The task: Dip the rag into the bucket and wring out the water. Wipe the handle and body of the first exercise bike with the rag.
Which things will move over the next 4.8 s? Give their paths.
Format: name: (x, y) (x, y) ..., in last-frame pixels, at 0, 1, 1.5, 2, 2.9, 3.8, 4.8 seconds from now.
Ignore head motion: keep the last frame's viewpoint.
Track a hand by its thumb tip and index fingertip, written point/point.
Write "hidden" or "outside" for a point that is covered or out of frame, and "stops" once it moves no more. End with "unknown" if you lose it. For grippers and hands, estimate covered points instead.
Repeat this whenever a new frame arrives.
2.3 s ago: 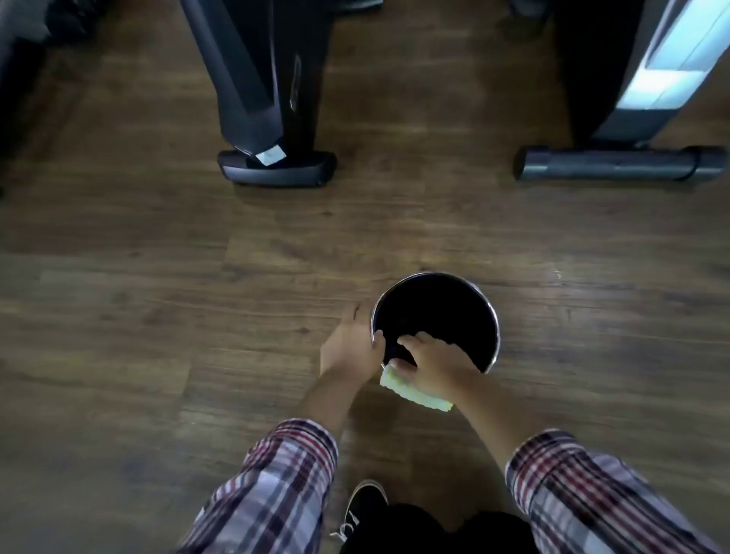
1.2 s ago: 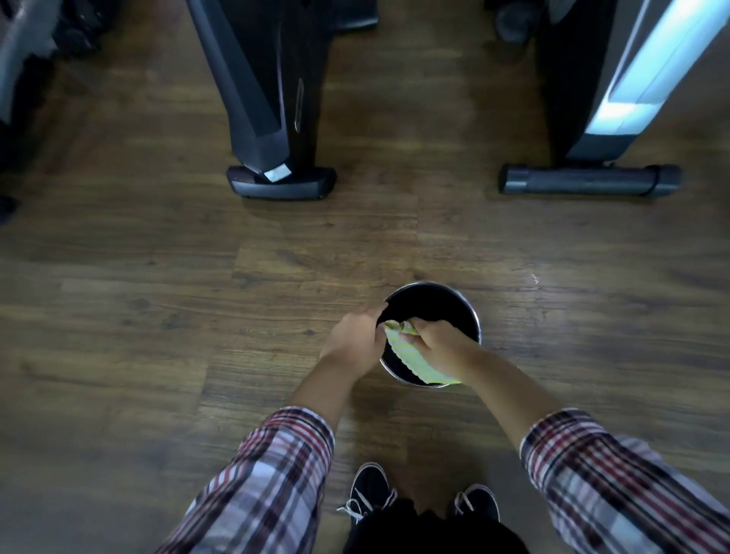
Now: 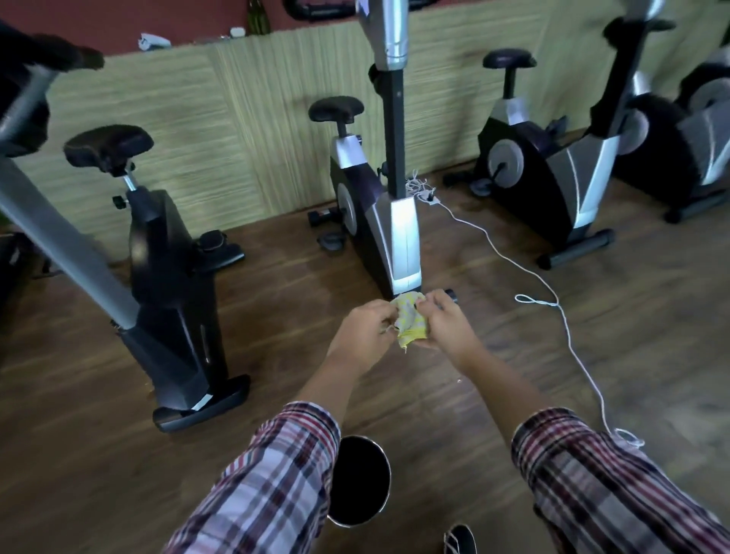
yellow and grey striped rag: (409, 319) (538, 189) (521, 142) (528, 105) outside outside outside
left hand: (391, 331)/(397, 325) (518, 179)/(511, 162) (478, 158)/(477, 153) (499, 125)/(491, 116) (469, 8)/outside outside outside
right hand: (414, 300)/(419, 308) (535, 185)/(520, 175) (518, 138)/(523, 125) (527, 101)/(529, 83) outside outside outside

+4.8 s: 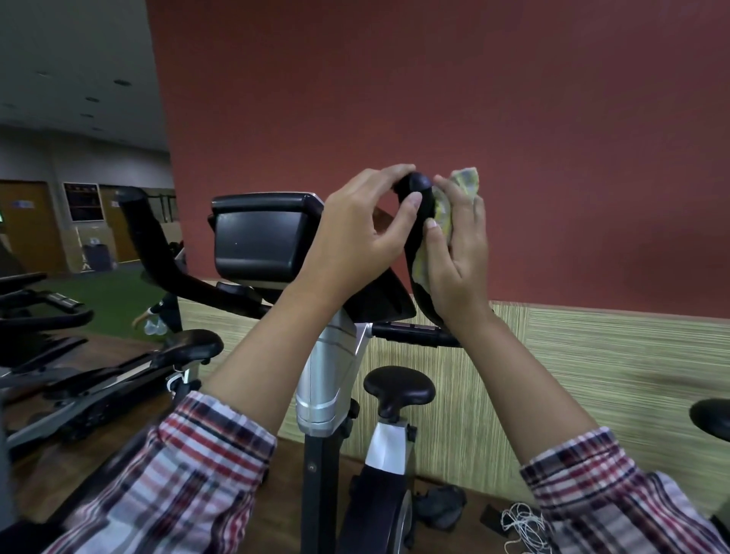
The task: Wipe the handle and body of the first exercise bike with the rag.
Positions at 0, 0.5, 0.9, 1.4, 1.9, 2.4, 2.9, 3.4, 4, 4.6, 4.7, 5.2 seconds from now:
yellow and grey striped rag: (445, 215) (438, 227) (432, 205) (429, 225) (437, 270) (439, 275) (438, 276) (446, 279) (468, 288) (469, 290) (469, 286) (464, 291)
left hand: (413, 192)/(408, 166) (413, 191)/(410, 165) (397, 180)/(409, 163) (395, 184)/(408, 169) (405, 199)/(410, 170) (428, 204)/(408, 169) (424, 205)/(409, 165) (418, 211)/(406, 169) (417, 220)/(394, 181) (434, 228)/(412, 191) (431, 230)/(408, 193) (434, 242)/(405, 211)
right hand: (432, 216)/(435, 181) (415, 233)/(432, 185) (405, 202)/(445, 160) (402, 230)/(442, 182) (405, 263)/(437, 224) (411, 271)/(428, 225) (408, 275)/(433, 205) (411, 281)/(433, 209) (443, 323)/(453, 260) (448, 319)/(449, 240) (451, 312)/(445, 234) (463, 327)/(446, 310)

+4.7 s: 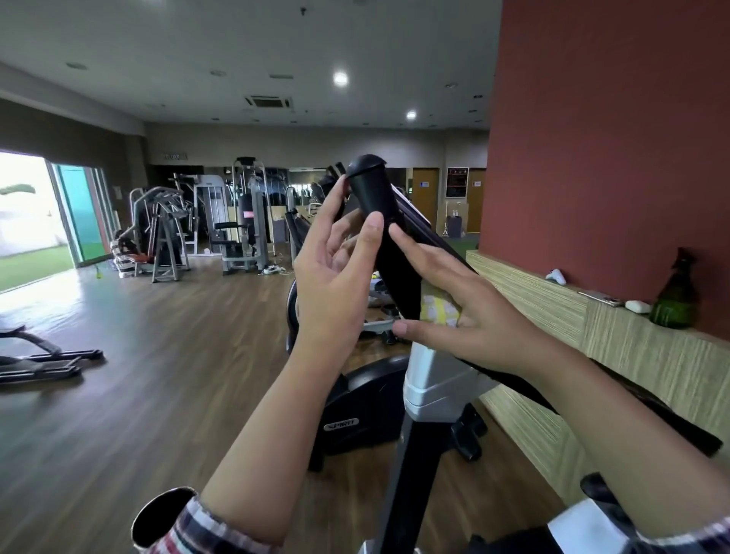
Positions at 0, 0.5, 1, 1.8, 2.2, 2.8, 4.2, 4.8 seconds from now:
yellow and grey striped rag: (439, 306) (452, 315) (494, 339) (485, 332) (517, 353) (518, 360) (547, 356) (573, 369)
left hand: (378, 221)/(350, 178) (382, 236)/(358, 198) (404, 255)/(376, 216) (422, 289)/(400, 249) (432, 304)/(402, 266) (429, 303)/(401, 267) (457, 324)/(431, 298) (482, 340)/(456, 316)
right hand: (391, 325)/(387, 227) (411, 352)/(391, 320) (477, 378)/(440, 359) (453, 351)/(433, 351) (495, 377)/(455, 337) (497, 391)/(447, 334) (533, 366)/(511, 364) (579, 406)/(560, 406)

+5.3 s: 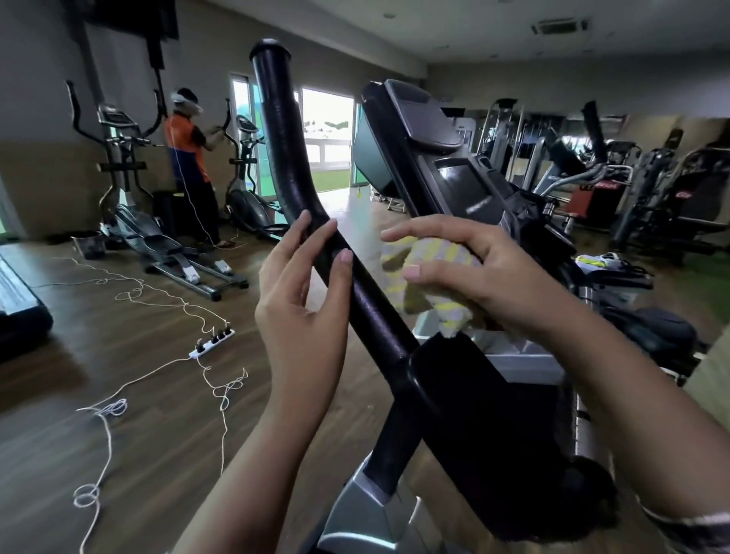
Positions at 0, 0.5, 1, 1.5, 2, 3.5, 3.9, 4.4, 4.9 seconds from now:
yellow and grey striped rag: (437, 274) (457, 338) (490, 375) (492, 360) (501, 381) (535, 454) (471, 447) (406, 357) (421, 376)
left hand: (345, 255)/(334, 223) (363, 284)/(357, 251) (374, 301)/(380, 277) (376, 302)/(380, 278) (378, 304)/(380, 281) (399, 309)/(403, 310) (385, 319)/(399, 308) (367, 308)/(382, 289) (368, 307)/(385, 290)
right hand: (401, 275)/(381, 243) (406, 339)/(380, 325) (448, 375)/(408, 335) (443, 381)/(437, 324) (459, 388)/(430, 330) (514, 451)/(504, 376) (444, 411)/(463, 352) (379, 316)/(420, 309) (405, 343)/(439, 314)

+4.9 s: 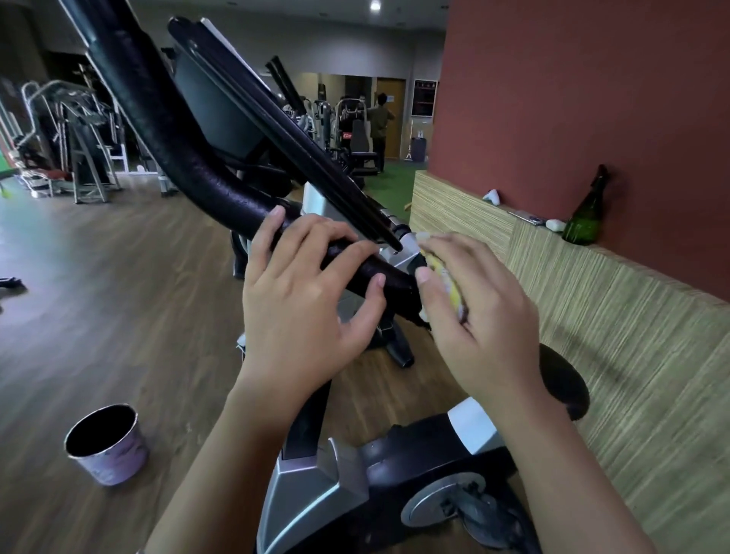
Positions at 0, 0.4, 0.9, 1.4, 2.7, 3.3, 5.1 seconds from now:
yellow and grey striped rag: (445, 286) (466, 304) (507, 299) (492, 355) (477, 296) (468, 287) (443, 255)
left hand: (373, 261)/(364, 244) (411, 264)/(413, 248) (448, 268)/(455, 269) (483, 281)/(479, 278) (531, 291)/(514, 262) (542, 289)/(499, 272) (543, 284)/(501, 278)
right hand: (431, 267)/(421, 241) (456, 285)/(458, 251) (512, 315)/(512, 287) (504, 314)/(499, 287) (468, 281)/(457, 267) (461, 274)/(448, 256) (447, 259)/(427, 257)

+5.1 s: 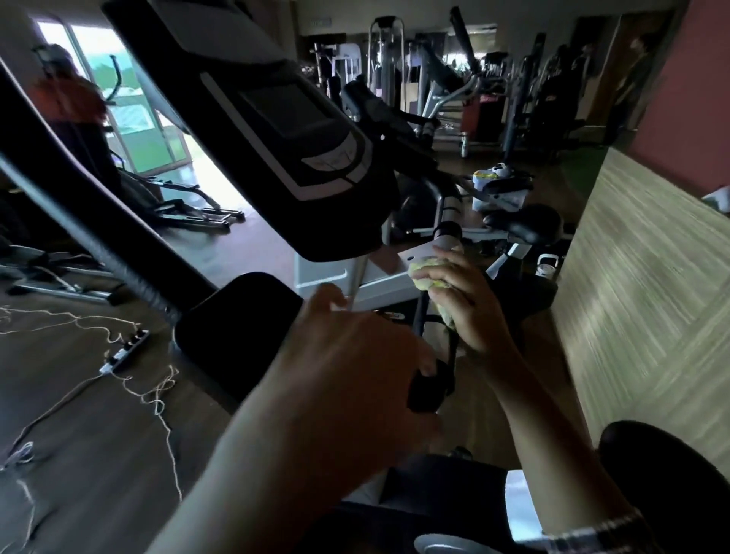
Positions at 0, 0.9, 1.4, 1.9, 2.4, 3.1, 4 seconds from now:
yellow and grey striped rag: (430, 281) (434, 357) (442, 373) (456, 501) outside outside (140, 397)
left hand: (488, 391)/(445, 346) (471, 360)/(427, 331) (454, 380)/(427, 345) (434, 497)/(427, 443) outside outside (84, 400)/(89, 383)
right hand: (429, 289)/(408, 277) (425, 315)/(430, 299) (446, 315)/(442, 285) (427, 448)/(422, 407) outside outside/(83, 531) (122, 386)/(127, 369)

